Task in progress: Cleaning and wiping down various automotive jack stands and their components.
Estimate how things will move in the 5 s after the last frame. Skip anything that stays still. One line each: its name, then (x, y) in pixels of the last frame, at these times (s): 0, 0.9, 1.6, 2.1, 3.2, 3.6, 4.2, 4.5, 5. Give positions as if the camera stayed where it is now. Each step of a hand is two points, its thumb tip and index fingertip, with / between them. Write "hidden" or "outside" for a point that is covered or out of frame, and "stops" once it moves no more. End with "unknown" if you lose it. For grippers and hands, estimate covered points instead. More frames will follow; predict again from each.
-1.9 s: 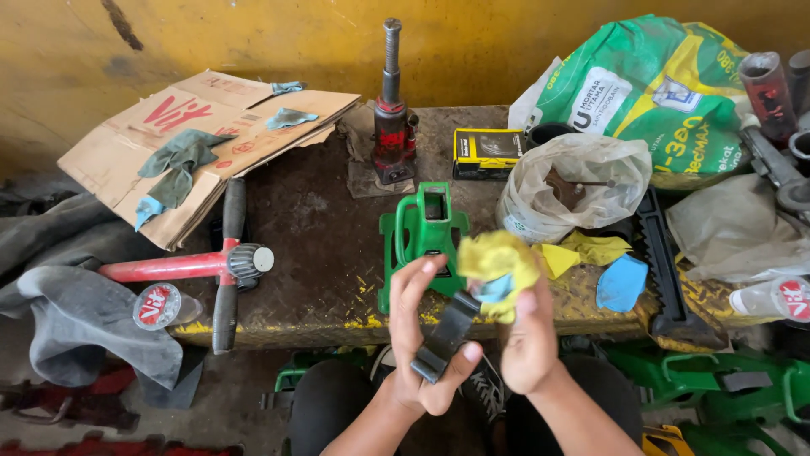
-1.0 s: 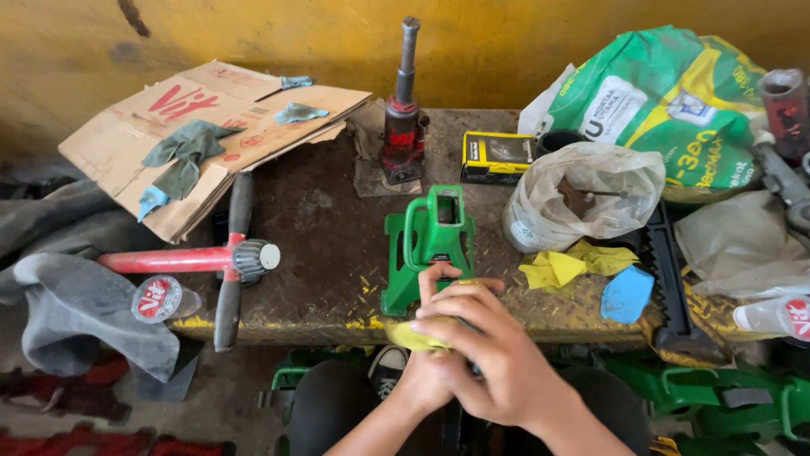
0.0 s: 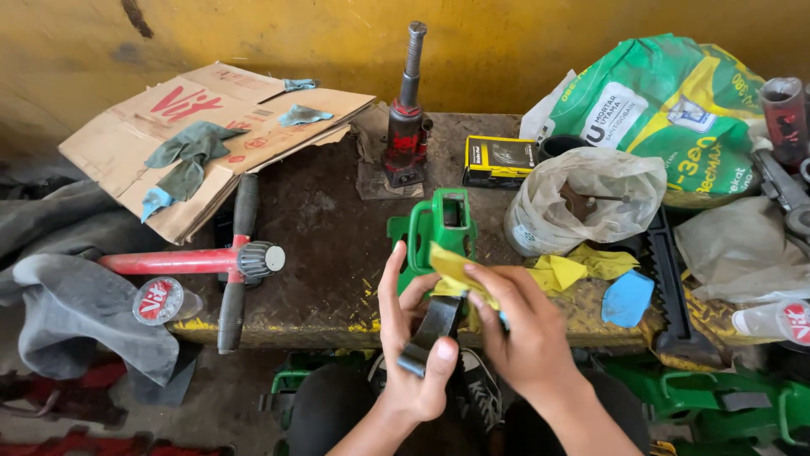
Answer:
black toothed jack stand ratchet bar: (437, 345) (357, 322) (373, 359) (370, 358) (350, 337) (406, 336) (393, 317) (387, 312) (377, 328)
yellow and blue wiping rag: (463, 279) (381, 331) (387, 321) (387, 333) (450, 348) (535, 361) (504, 288) (499, 311) (493, 373)
left hand: (453, 346)/(394, 251) (268, 307)/(310, 250) (331, 372)/(394, 281) (322, 355)/(359, 293) (206, 330)/(233, 280) (238, 317)/(306, 271) (239, 293)/(305, 281) (239, 281)/(297, 282) (246, 284)/(306, 284)
right hand: (472, 295)/(472, 267) (424, 369)/(390, 338) (410, 379)/(381, 358) (409, 368)/(391, 346) (455, 356)/(463, 344) (568, 358)/(547, 367) (538, 288)/(522, 275) (531, 310)/(512, 295) (514, 338)/(494, 341)

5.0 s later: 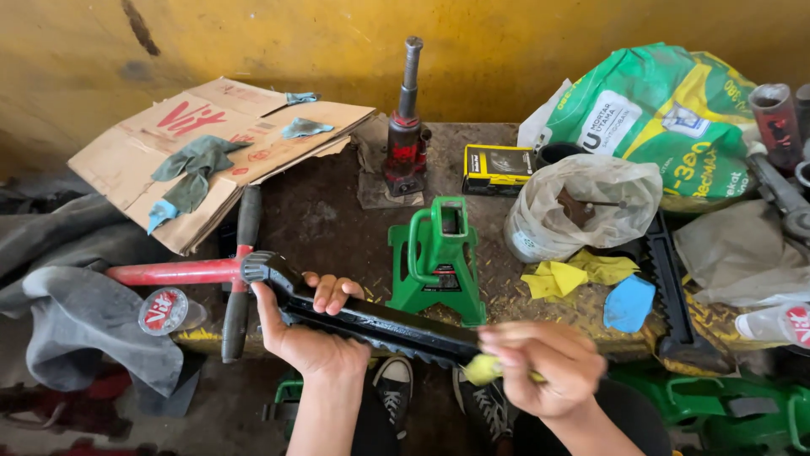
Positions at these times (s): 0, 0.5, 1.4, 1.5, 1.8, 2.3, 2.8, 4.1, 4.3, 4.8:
black toothed jack stand ratchet bar: (377, 329) (377, 315) (399, 317) (393, 312) (393, 310) (385, 330) (419, 344) (452, 332) (456, 331) (460, 333)
yellow and blue wiping rag: (489, 369) (475, 316) (512, 325) (500, 321) (494, 296) (437, 306) (456, 342) (442, 303) (446, 302) (477, 297)
left hand: (249, 289)/(307, 287) (251, 290)/(307, 290) (289, 272)/(333, 288) (275, 281)/(325, 288) (262, 292)/(318, 286) (306, 318)/(365, 310) (422, 341)/(429, 314) (466, 319)/(447, 282) (470, 320)/(448, 282) (491, 369)/(436, 284)
right hand: (507, 334)/(490, 338) (481, 329)/(469, 321) (493, 320)/(501, 311) (482, 316)/(482, 301) (484, 293)/(492, 286) (448, 314)/(445, 298) (468, 341)/(435, 301) (466, 313)/(449, 283) (469, 309)/(451, 283) (453, 300)/(455, 268)

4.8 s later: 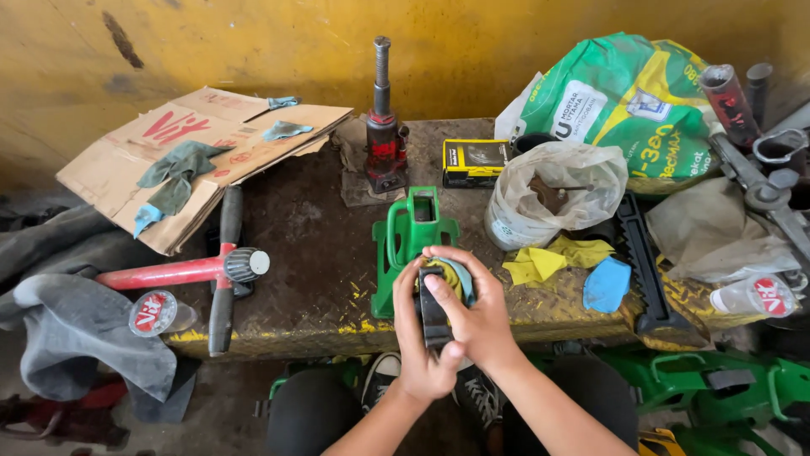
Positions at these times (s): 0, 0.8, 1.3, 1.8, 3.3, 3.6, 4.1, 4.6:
black toothed jack stand ratchet bar: (434, 310) (385, 304) (401, 305) (386, 302) (392, 309) (365, 317) (342, 304) (362, 308)
yellow and blue wiping rag: (453, 279) (417, 331) (447, 302) (433, 337) hidden (420, 314) (436, 273) (463, 291)
left hand: (462, 341)/(413, 267) (380, 304)/(380, 268) (415, 313)/(396, 272) (377, 301)/(373, 268) (386, 309)/(389, 281) (322, 319)/(357, 277) (184, 320)/(255, 288) (199, 311)/(278, 271)
right hand: (430, 283)/(433, 253) (422, 337)/(409, 305) (428, 309)/(423, 290) (414, 349)/(411, 330) (430, 316)/(420, 302) (426, 315)/(420, 303) (451, 268)/(444, 268) (481, 257)/(459, 279)

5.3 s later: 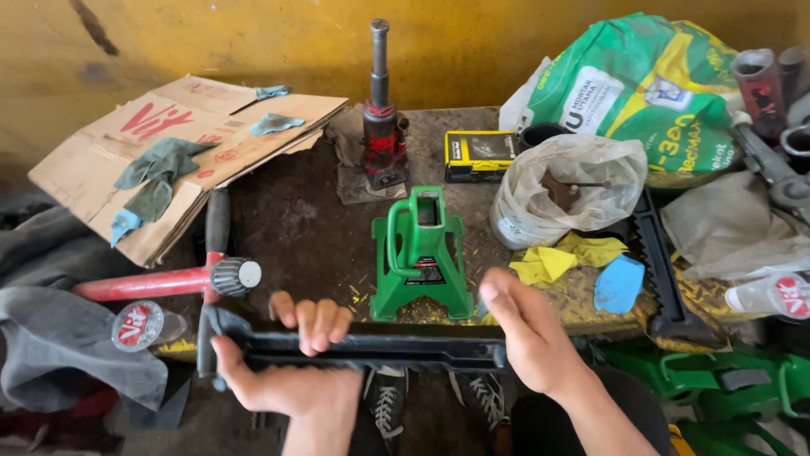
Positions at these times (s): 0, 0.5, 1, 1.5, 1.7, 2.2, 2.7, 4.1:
black toothed jack stand ratchet bar: (361, 347) (336, 340) (335, 342) (332, 344) (332, 345) (323, 342) (331, 347) (372, 350)
yellow and blue wiping rag: (485, 307) (472, 330) (467, 348) (531, 306) (508, 339) (474, 349) (518, 343) (490, 394)
left hand: (210, 344)/(285, 329) (168, 366)/(256, 344) (193, 350)/(272, 325) (184, 351)/(270, 334) (180, 353)/(266, 332) (179, 356)/(257, 332) (187, 348)/(260, 326) (257, 291)/(307, 295)
right hand: (492, 284)/(487, 313) (461, 341)/(462, 319) (447, 367)/(456, 336) (499, 324)/(507, 299) (483, 349)/(482, 334) (462, 369)/(449, 340) (478, 357)/(494, 336) (448, 446)/(482, 398)

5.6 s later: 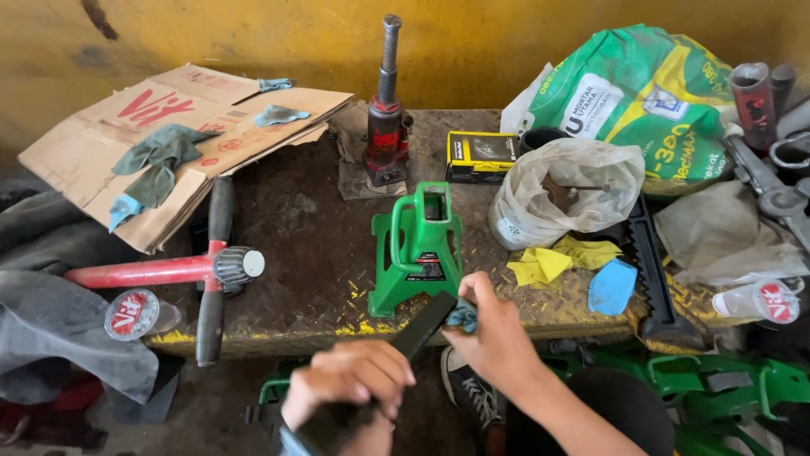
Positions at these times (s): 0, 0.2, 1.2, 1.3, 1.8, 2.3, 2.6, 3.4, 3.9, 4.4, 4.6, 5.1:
black toothed jack stand ratchet bar: (395, 355) (403, 350) (369, 355) (367, 355) (367, 350) (360, 346) (371, 345) (481, 364) (464, 386) (462, 367) (477, 362) (489, 357)
yellow and blue wiping rag: (462, 315) (505, 294) (471, 328) (467, 331) (490, 314) (452, 345) (433, 331) (442, 294) (430, 330) (434, 313) (443, 308) (477, 305)
left hand: (336, 397)/(341, 374) (416, 406)/(384, 408) (234, 370)/(310, 320) (234, 376)/(311, 322) (221, 354)/(303, 309) (204, 337)/(297, 295) (318, 371)/(392, 328) (516, 393)/(491, 324) (493, 413)/(465, 354) (494, 386)/(462, 345) (509, 380)/(472, 335) (527, 367)/(491, 317)
right hand: (444, 329)/(464, 294) (482, 297)/(499, 277) (448, 339)/(463, 345) (458, 334)/(468, 342) (512, 278)/(480, 288) (427, 363)/(438, 329) (437, 351)/(411, 319) (489, 299)/(454, 302) (481, 232)/(448, 261) (446, 259)/(426, 288) (446, 270)/(432, 289) (486, 311)/(474, 305)

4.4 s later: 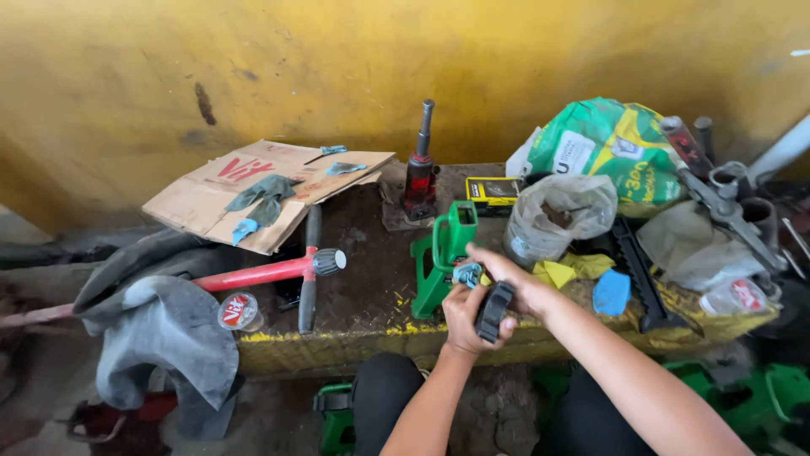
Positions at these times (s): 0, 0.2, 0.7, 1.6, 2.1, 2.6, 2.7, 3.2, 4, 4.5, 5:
black toothed jack stand ratchet bar: (494, 312) (504, 305) (512, 302) (493, 287) (482, 285) (479, 298) (487, 299) (487, 299) hidden hidden (487, 292)
yellow and blue wiping rag: (470, 275) (476, 269) (500, 269) (516, 260) (484, 310) (495, 294) (497, 291) (506, 277) (497, 270) (511, 268) (490, 250)
left hand: (518, 318)/(492, 298) (527, 311)/(499, 290) (540, 303)/(511, 278) (508, 278)/(485, 261) (485, 300)/(478, 290) (486, 307)/(477, 297) (487, 315)/(480, 305) (484, 293)/(477, 259) (484, 287)/(485, 278) (506, 297)/(502, 279) (502, 295)/(483, 269)
right hand: (474, 246)/(460, 272) (475, 252)/(465, 272) (507, 267)/(498, 275) (512, 255)/(520, 259) (464, 319)/(469, 308) (474, 332)/(473, 316) (479, 332)/(484, 320) (501, 249)/(497, 269) (502, 238)/(490, 255) (516, 221)/(471, 232) (504, 244)/(486, 235)

